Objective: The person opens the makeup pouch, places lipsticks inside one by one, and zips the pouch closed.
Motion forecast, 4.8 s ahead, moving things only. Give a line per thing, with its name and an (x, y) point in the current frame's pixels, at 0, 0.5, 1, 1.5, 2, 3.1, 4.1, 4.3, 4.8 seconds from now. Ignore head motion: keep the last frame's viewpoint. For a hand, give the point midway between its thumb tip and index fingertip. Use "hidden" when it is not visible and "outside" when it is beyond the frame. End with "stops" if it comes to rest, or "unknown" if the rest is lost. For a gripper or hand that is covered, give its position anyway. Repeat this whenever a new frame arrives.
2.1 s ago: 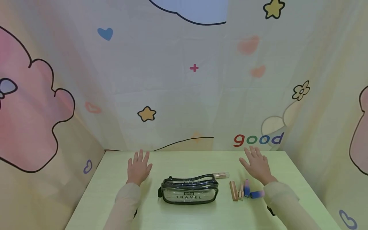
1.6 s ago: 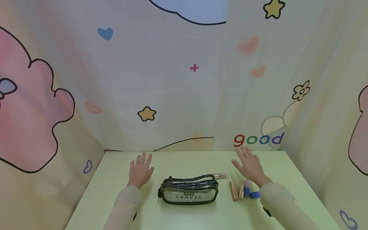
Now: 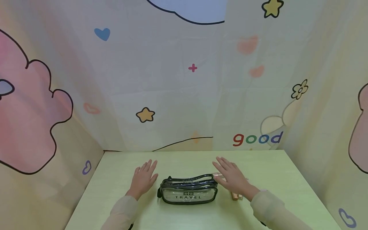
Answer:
left hand: (161, 164) (162, 166) (164, 167) (165, 169) (163, 172) (168, 181) (170, 180) (170, 179) (174, 179)

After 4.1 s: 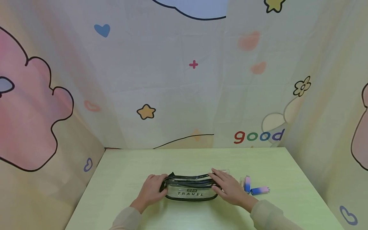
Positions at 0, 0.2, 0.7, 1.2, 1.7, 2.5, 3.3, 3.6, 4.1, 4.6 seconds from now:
clear makeup pouch with black trim: (191, 187) (191, 187) (193, 188) (194, 188) (194, 187) (196, 187) (197, 187) stops
left hand: (171, 177) (171, 177) (175, 177) (177, 176) (178, 175) (178, 176) (181, 177) (182, 177) (184, 177) (185, 177)

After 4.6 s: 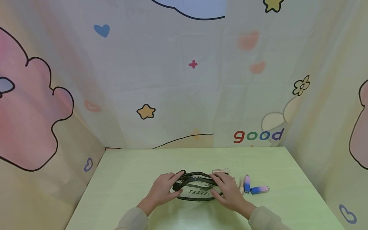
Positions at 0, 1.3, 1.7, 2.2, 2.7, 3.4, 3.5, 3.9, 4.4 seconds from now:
right hand: (210, 178) (210, 176) (204, 174) (202, 174) (197, 175) (192, 180) (192, 179) (190, 180) (188, 181)

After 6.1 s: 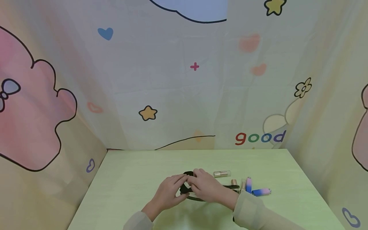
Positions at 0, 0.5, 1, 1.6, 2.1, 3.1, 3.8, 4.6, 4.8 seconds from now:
right hand: (191, 180) (193, 180) (195, 175) (197, 174) (199, 174) (197, 175) (199, 179) stops

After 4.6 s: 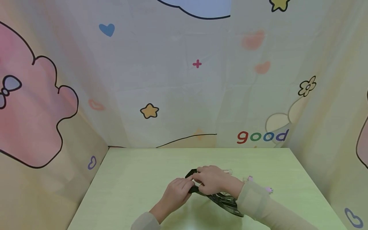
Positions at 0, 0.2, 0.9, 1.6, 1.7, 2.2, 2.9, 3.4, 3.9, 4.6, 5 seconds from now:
clear makeup pouch with black trim: (213, 192) (213, 191) (213, 189) (212, 188) (212, 188) (211, 188) (210, 191) (211, 193) (209, 194) stops
right hand: (201, 179) (202, 178) (199, 175) (201, 175) (200, 174) (200, 172) (201, 169) (200, 168) (198, 171) (198, 173) (200, 173)

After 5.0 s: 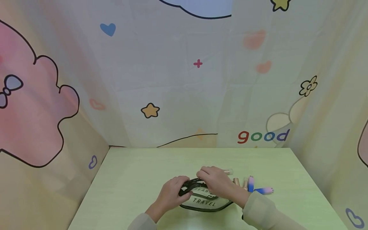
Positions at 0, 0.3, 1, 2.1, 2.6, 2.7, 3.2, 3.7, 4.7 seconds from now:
left hand: (193, 181) (192, 182) (190, 182) (185, 181) stops

